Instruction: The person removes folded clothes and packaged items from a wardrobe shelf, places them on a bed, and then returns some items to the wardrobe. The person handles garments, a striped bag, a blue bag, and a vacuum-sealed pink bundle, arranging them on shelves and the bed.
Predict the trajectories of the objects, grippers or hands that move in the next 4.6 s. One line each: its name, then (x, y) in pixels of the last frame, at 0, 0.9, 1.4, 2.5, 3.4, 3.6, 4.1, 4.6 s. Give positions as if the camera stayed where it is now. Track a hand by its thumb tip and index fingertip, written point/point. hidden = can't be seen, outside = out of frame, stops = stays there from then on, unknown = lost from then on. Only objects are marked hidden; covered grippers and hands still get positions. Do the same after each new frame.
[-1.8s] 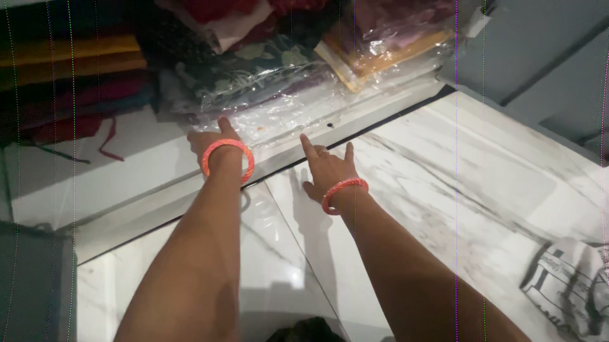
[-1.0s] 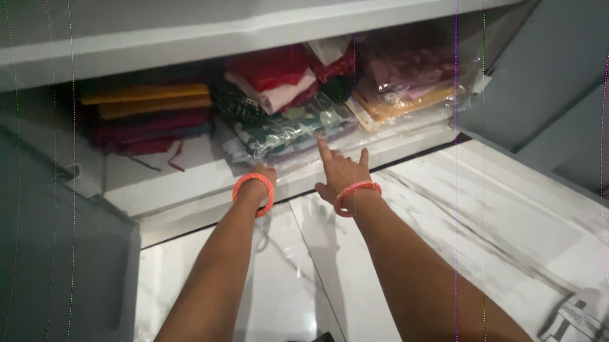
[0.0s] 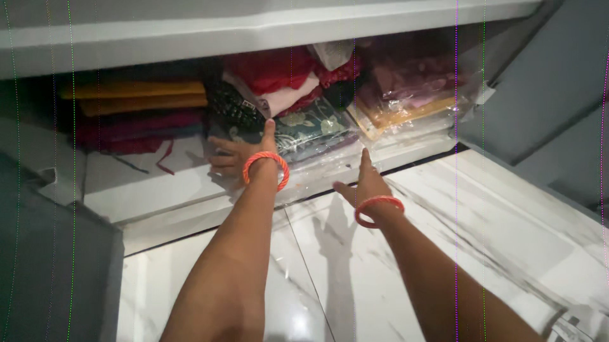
plastic-wrapped green floral clothes bundle: (290, 133) (283, 156) (275, 174) (275, 182) (279, 183) (283, 182) (282, 194) (282, 194)
bright red blouse: (271, 70) (271, 70) (236, 98) (248, 103) (256, 104) (256, 105) (261, 108) (266, 109)
pale pink garment: (284, 99) (284, 99) (251, 154) (316, 140) stops
folded newspaper: (332, 54) (332, 54) (332, 54) (332, 54) (332, 54) (332, 54) (345, 116) (364, 136)
left hand: (274, 123)/(208, 141) (264, 162)/(239, 176) (244, 192)/(213, 208) (250, 151)/(218, 136) (217, 126)/(205, 119) (191, 117)/(198, 115) (270, 168)/(258, 116) (280, 168)/(278, 120)
right hand: (334, 186)/(370, 148) (324, 182)/(325, 187) (351, 194)/(346, 202) (316, 182)/(335, 156) (325, 171)/(351, 165) (328, 179)/(355, 161) (335, 180)/(357, 121) (314, 166)/(332, 120)

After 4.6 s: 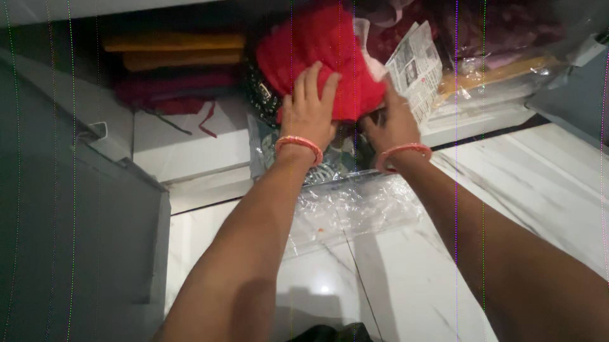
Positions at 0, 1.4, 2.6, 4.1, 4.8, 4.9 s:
bright red blouse: (322, 62) (337, 91) (343, 80) (303, 88) stops
folded newspaper: (416, 71) (416, 71) (416, 71) (416, 75) (450, 116) (448, 176)
left hand: (331, 121)/(334, 72) (359, 113)/(338, 62) (369, 110)/(352, 50) (279, 108)/(237, 126) (277, 113)/(224, 117) (276, 114)/(223, 100)
right hand: (363, 121)/(387, 74) (369, 109)/(405, 114) (381, 107)/(403, 106) (403, 106)/(443, 81) (382, 138)/(417, 131) (383, 134)/(424, 120)

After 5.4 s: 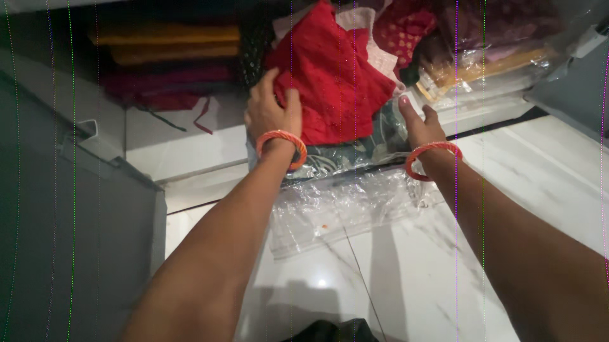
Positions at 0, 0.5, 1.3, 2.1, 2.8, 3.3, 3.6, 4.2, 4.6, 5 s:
plastic-wrapped green floral clothes bundle: (343, 150) (330, 153) (329, 169) (386, 188) (378, 196) (361, 132) (386, 169) stops
bright red blouse: (328, 81) (325, 85) (328, 95) (353, 185) (351, 246) (351, 246) (351, 246) (351, 246) (351, 246) (351, 291)
pale pink garment: (383, 57) (381, 57) (390, 62) (362, 93) (371, 118) (372, 156) (380, 176) (380, 176) (368, 263) (370, 263)
maroon garment: hidden hidden hidden (403, 46) (419, 52) (414, 85) (425, 124) (425, 124) (403, 158) (390, 174)
left hand: (295, 89)/(268, 65) (268, 87)/(249, 107) (268, 99)/(245, 121) (294, 116)/(264, 137) (305, 114)/(262, 129) (309, 118)/(306, 66) (330, 143)/(349, 100) (346, 159)/(350, 123) (374, 260)/(382, 213) (354, 266)/(379, 256)
right hand: (404, 105)/(426, 111) (382, 114)/(421, 118) (386, 131)/(408, 156) (432, 135)/(430, 136) (429, 131)/(444, 141) (402, 151)/(418, 93) (413, 194)/(415, 139) (393, 216)/(389, 158) (405, 208)/(390, 172) (396, 220)/(379, 181)

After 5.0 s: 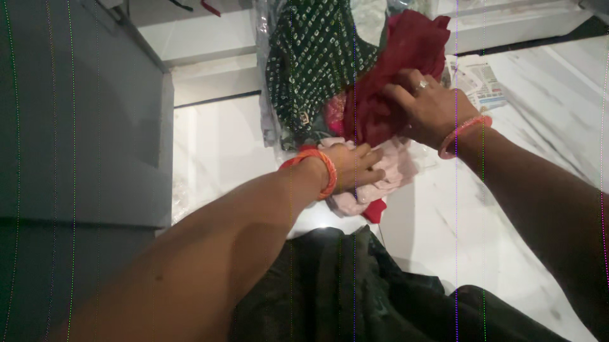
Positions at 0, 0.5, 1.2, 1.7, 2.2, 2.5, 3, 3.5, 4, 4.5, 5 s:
plastic-wrapped green floral clothes bundle: (328, 66) (328, 66) (328, 66) (359, 41) (356, 49) (357, 54) (346, 62) (326, 56) (402, 102) (574, 114) outside
bright red blouse: (352, 195) (364, 141) (380, 118) (368, 124) (361, 126) (359, 128) (354, 130) (333, 135) (393, 171) (500, 204) outside
pale pink garment: (373, 176) (398, 87) (404, 26) (378, 47) (365, 52) (359, 59) (353, 60) (332, 59) (409, 85) (584, 90) outside
maroon garment: (395, 76) (431, 46) (428, 134) (425, 142) (417, 142) (415, 146) (415, 147) (408, 154) (486, 216) outside outside
left hand: (358, 178)/(383, 170) (354, 99)/(372, 55) (391, 47)/outside (361, 68)/(271, 17) (341, 71)/(258, 38) (335, 78)/(254, 41) (324, 69)/(251, 54) (298, 50)/(303, 82) (375, 86)/(315, 100) (606, 68)/(444, 66) unknown
right hand: (400, 129)/(384, 87) (405, 97)/(413, 57) (406, 33)/outside (412, 62)/(451, 63) (405, 65)/(463, 61) (403, 70)/(438, 67) (399, 71)/(410, 95) (399, 78)/(416, 82) (489, 108)/(501, 112) outside outside

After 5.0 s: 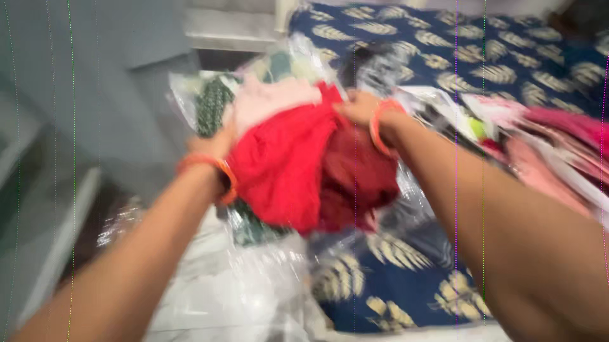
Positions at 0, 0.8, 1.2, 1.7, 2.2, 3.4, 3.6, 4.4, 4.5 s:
plastic-wrapped green floral clothes bundle: (276, 123) outside outside outside outside hidden hidden hidden hidden
bright red blouse: (281, 166) outside outside outside outside hidden hidden hidden hidden
pale pink garment: (271, 99) outside outside outside outside hidden hidden hidden hidden
maroon garment: (360, 176) outside outside outside outside hidden hidden hidden hidden
left hand: (235, 127)/(207, 147) outside/(564, 124) outside outside outside (372, 290)/(354, 286) (341, 314)/(322, 309) (182, 305)/(162, 292) (166, 308)/(147, 296)
right hand: (335, 110)/(342, 107) outside outside outside outside (525, 151)/(502, 97) (469, 166)/(441, 110) (232, 180)/(195, 150) (211, 182)/(172, 154)

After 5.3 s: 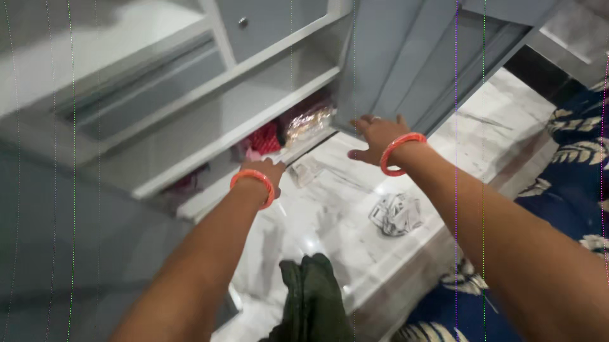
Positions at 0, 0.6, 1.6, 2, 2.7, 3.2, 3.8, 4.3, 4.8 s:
pink bra: (251, 155) (251, 155) (233, 162) (271, 180) (282, 190) stops
red garment with gold dots: (265, 139) (265, 139) (265, 139) (265, 139) (265, 139) (227, 118) (218, 124) (283, 200) (275, 211)
left hand: (271, 194)/(273, 177) (289, 216)/(283, 177) (292, 152)/(292, 153) (342, 146)/(345, 145) (266, 163)/(263, 142) (236, 154)/(225, 126) (223, 144)/(213, 133) (280, 207)/(273, 201) (261, 171)/(254, 157)
right hand: (346, 161)/(348, 123) (329, 196)/(335, 147) (304, 167)/(321, 166) (338, 165)/(326, 167) (294, 177)/(312, 173) (295, 188)/(317, 180) (298, 198)/(317, 186) (301, 187)/(321, 182) (295, 210)/(308, 181)

